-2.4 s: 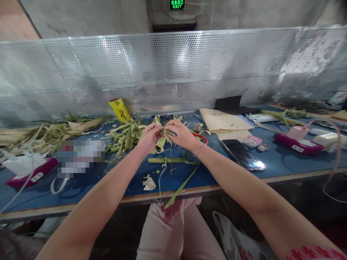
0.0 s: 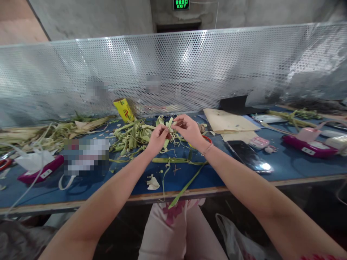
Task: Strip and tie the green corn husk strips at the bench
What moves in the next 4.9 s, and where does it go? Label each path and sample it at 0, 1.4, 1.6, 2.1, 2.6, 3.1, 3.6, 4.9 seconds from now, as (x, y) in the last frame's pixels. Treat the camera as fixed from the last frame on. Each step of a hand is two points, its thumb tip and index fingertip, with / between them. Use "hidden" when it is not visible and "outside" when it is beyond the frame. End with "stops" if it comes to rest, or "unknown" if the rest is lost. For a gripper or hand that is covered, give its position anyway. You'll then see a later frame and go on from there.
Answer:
left hand: (168, 128)/(167, 131) (169, 128)/(166, 131) (171, 130)/(168, 132) (171, 129)/(169, 132) (171, 130)/(171, 133) (171, 137)/(171, 132) (171, 133)/(169, 130) (169, 129)/(168, 131)
right hand: (172, 127)/(173, 123) (172, 125)/(176, 131) (172, 124)/(171, 131) (169, 128)/(167, 129) (169, 132)/(170, 130) (171, 131)/(171, 130) (170, 129)/(171, 128) (169, 129)/(172, 132)

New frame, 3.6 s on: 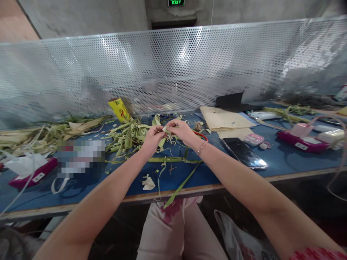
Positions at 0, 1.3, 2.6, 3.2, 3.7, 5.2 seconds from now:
left hand: (166, 133)/(164, 130) (164, 128)/(163, 130) (167, 132)/(165, 130) (168, 129)/(167, 129) (168, 130)/(166, 130) (159, 125)/(157, 130)
right hand: (165, 129)/(166, 128) (164, 128)/(167, 131) (170, 123)/(171, 127) (170, 125)/(173, 128) (168, 126)/(172, 129) (162, 129)/(163, 132)

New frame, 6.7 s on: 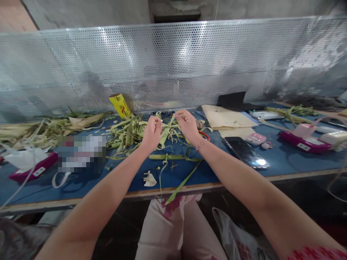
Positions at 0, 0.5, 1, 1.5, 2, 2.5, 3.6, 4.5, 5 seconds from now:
left hand: (161, 120)/(159, 124) (161, 122)/(160, 125) (159, 122)/(158, 123) (161, 123)/(159, 125) (167, 123)/(165, 129) (158, 123)/(158, 128) unknown
right hand: (175, 116)/(176, 118) (168, 123)/(171, 129) (167, 123)/(171, 132) (168, 125)/(169, 128) (170, 126)/(171, 127) (163, 127)/(166, 129) (165, 119)/(167, 121) (165, 119)/(170, 122) (174, 119)/(176, 121)

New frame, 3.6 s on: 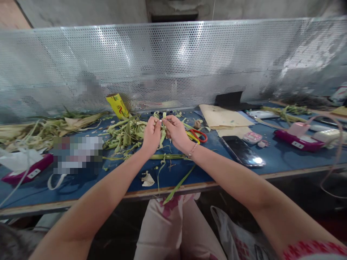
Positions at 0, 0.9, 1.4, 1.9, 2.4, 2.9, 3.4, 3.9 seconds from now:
right hand: (162, 119)/(165, 121) (163, 119)/(168, 122) (172, 119)/(174, 121) (169, 121)/(170, 123) (167, 121)/(170, 123) (165, 130)/(169, 121) (162, 129)/(163, 124) (163, 127)/(168, 126)

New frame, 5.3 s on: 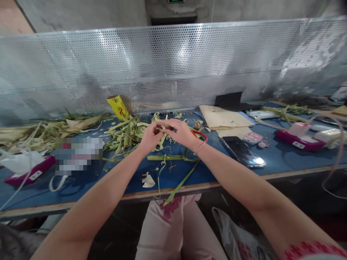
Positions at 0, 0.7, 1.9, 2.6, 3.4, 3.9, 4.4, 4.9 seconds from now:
left hand: (163, 133)/(163, 129) (165, 132)/(164, 131) (160, 122)/(158, 129) (161, 122)/(157, 129) (165, 129)/(164, 133) stops
right hand: (163, 129)/(158, 123) (166, 123)/(163, 122) (169, 121)/(171, 122) (166, 124)/(166, 126) (167, 126)/(163, 128) (163, 127)/(165, 131) (164, 127)/(166, 128) (166, 124)/(169, 124)

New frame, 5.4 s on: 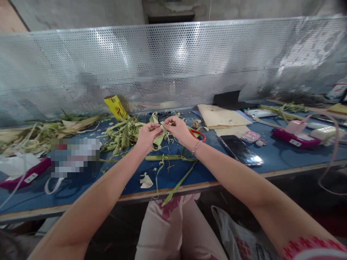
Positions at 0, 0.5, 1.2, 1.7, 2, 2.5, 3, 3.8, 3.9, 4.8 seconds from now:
left hand: (164, 128)/(159, 127) (163, 130)/(160, 127) (159, 130)/(157, 126) (158, 129)/(159, 127) (158, 130)/(160, 125) (158, 125)/(158, 124) (155, 122)/(152, 126) (153, 120)/(151, 122) (152, 119)/(151, 122) (155, 119)/(153, 129)
right hand: (164, 126)/(165, 124) (163, 127)/(163, 125) (163, 124)/(161, 125) (163, 124)/(160, 126) (163, 123)/(162, 124) (164, 122)/(163, 123) (158, 126)/(158, 127) (160, 124)/(161, 125) (161, 123)/(162, 123) (163, 122)/(163, 123)

